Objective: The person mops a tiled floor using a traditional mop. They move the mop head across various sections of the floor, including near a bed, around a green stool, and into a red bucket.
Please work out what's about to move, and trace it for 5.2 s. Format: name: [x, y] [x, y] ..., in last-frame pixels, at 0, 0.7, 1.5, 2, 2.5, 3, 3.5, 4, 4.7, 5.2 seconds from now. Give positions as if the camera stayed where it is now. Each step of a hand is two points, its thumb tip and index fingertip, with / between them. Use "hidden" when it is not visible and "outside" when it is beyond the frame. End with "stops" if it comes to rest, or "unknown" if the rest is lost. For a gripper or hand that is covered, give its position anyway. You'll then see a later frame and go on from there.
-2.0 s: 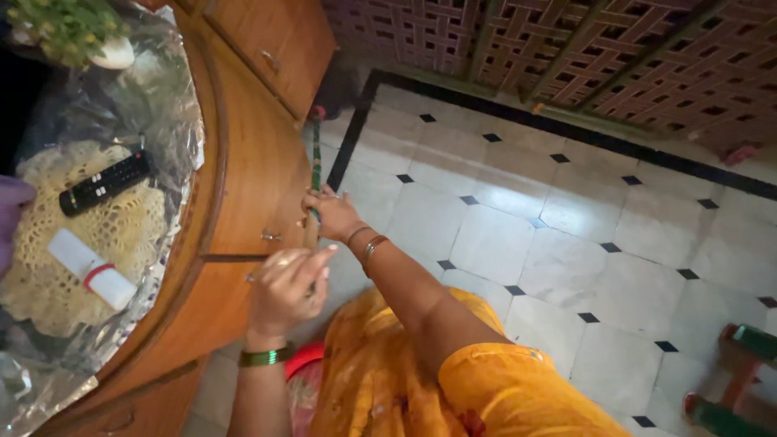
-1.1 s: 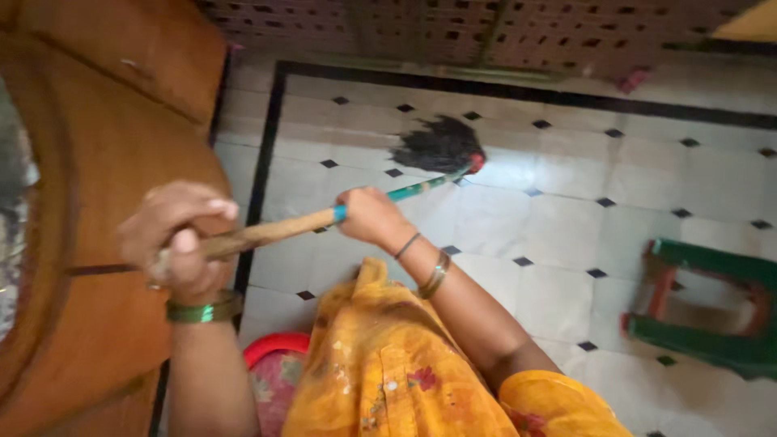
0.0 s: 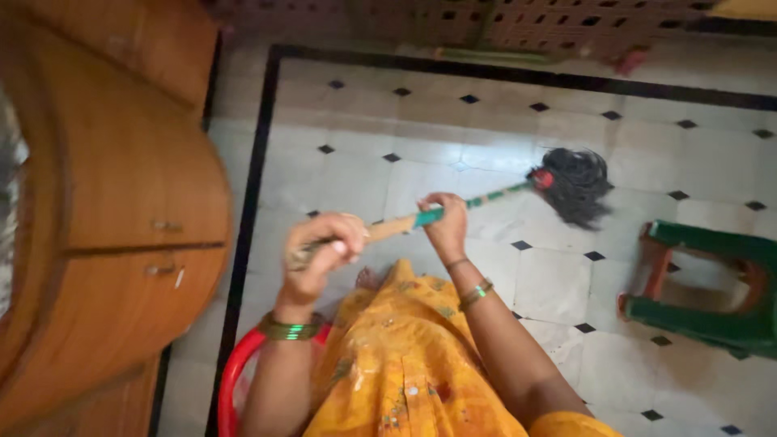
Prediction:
string mop with wooden and green handle: [443, 212] [176, 242] [258, 253] [530, 249] [473, 264] [251, 334] [186, 395] [255, 367] [589, 371] [468, 335]
left hand: [343, 249]/[353, 253] [83, 318]/[95, 306] [28, 301]/[60, 285] [464, 230]/[478, 232] [378, 275]/[393, 283] outside outside outside [556, 418]/[582, 399] outside
right hand: [421, 206]/[429, 206] [183, 254]/[194, 245] [279, 252]/[280, 250] [511, 241]/[513, 241] [450, 251]/[460, 253] [256, 306]/[266, 299] [203, 380]/[217, 360] [273, 347]/[276, 341] [545, 319]/[559, 334] [447, 284]/[457, 291]

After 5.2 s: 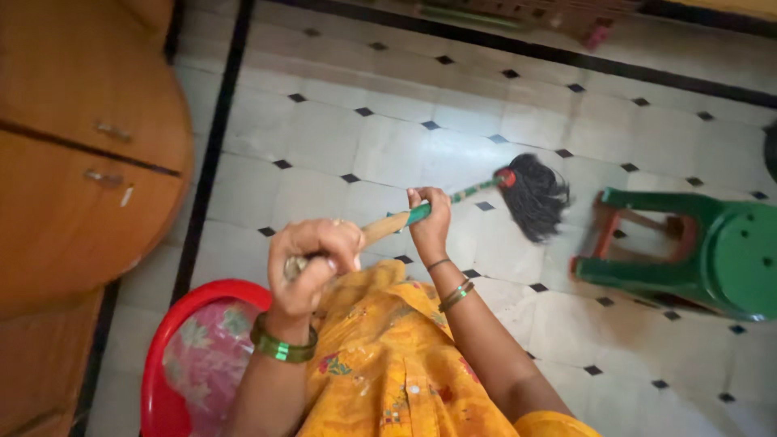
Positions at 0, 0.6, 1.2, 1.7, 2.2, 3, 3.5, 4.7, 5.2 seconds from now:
string mop with wooden and green handle: [421, 211] [183, 167] [186, 221] [365, 236] [533, 255] [233, 228] [140, 285] [491, 284] [478, 304]
left hand: [333, 264]/[345, 268] [183, 247]/[190, 237] [108, 341]/[83, 325] [182, 288]/[183, 244] [500, 246]/[521, 249] [137, 396]/[165, 368] [106, 369]/[117, 349] [448, 244]/[471, 221] [417, 280]/[413, 301]
right hand: [407, 193]/[416, 201] [195, 185]/[201, 170] [198, 235]/[216, 227] [364, 234]/[364, 230] [501, 234]/[514, 249] [238, 215]/[254, 217] [160, 296]/[173, 282] [453, 270]/[465, 273] [448, 276]/[458, 271]

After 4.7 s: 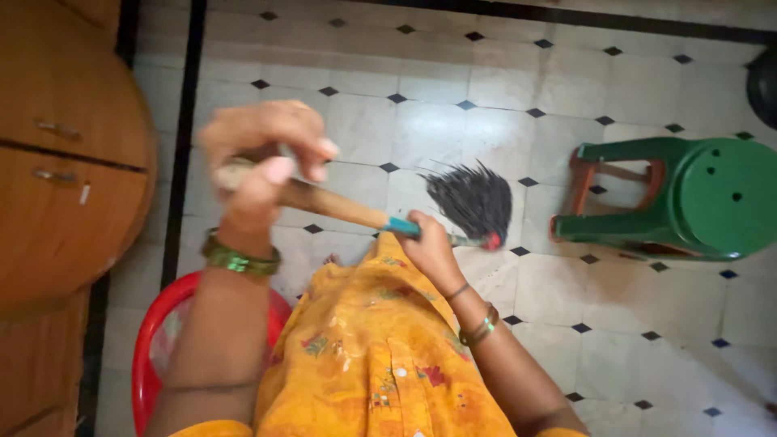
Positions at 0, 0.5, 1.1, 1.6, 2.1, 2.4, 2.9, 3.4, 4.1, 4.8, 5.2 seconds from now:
string mop with wooden and green handle: [406, 228] [402, 252] [204, 308] [105, 431] [92, 397] [157, 333] [315, 322] [260, 367] [175, 304] [298, 294] [336, 330]
left hand: [281, 167]/[317, 147] [270, 211]/[287, 238] outside outside outside outside [174, 417]/[202, 399] outside outside [123, 322]/[137, 323] [223, 307]/[235, 316]
right hand: [395, 228]/[407, 230] [396, 236]/[405, 230] [225, 258]/[235, 251] [134, 412]/[135, 399] [128, 369]/[124, 365] [183, 315]/[177, 308] [324, 286]/[337, 292] [273, 311]/[291, 321] [184, 288]/[201, 289] [307, 279]/[313, 281] [354, 307]/[359, 318]

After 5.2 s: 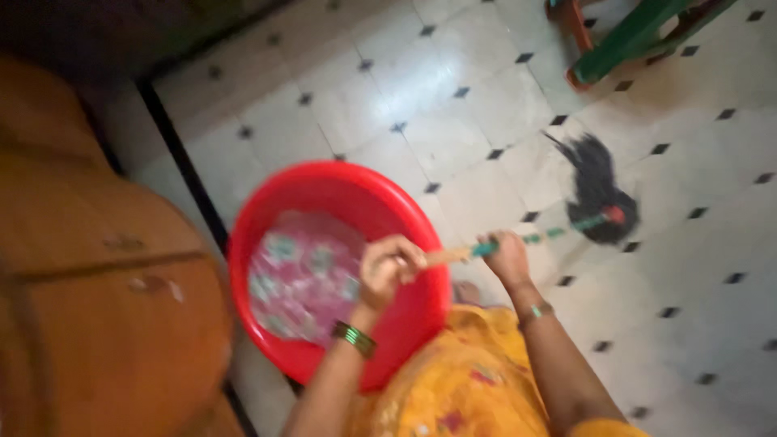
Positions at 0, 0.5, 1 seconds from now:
string mop with wooden and green handle: [488, 248] [404, 214] [471, 130]
left hand: [393, 263]/[410, 264] [282, 225]/[292, 229] [377, 97]/[392, 100]
right hand: [476, 239]/[486, 247] [407, 201]/[416, 214] [452, 124]/[456, 138]

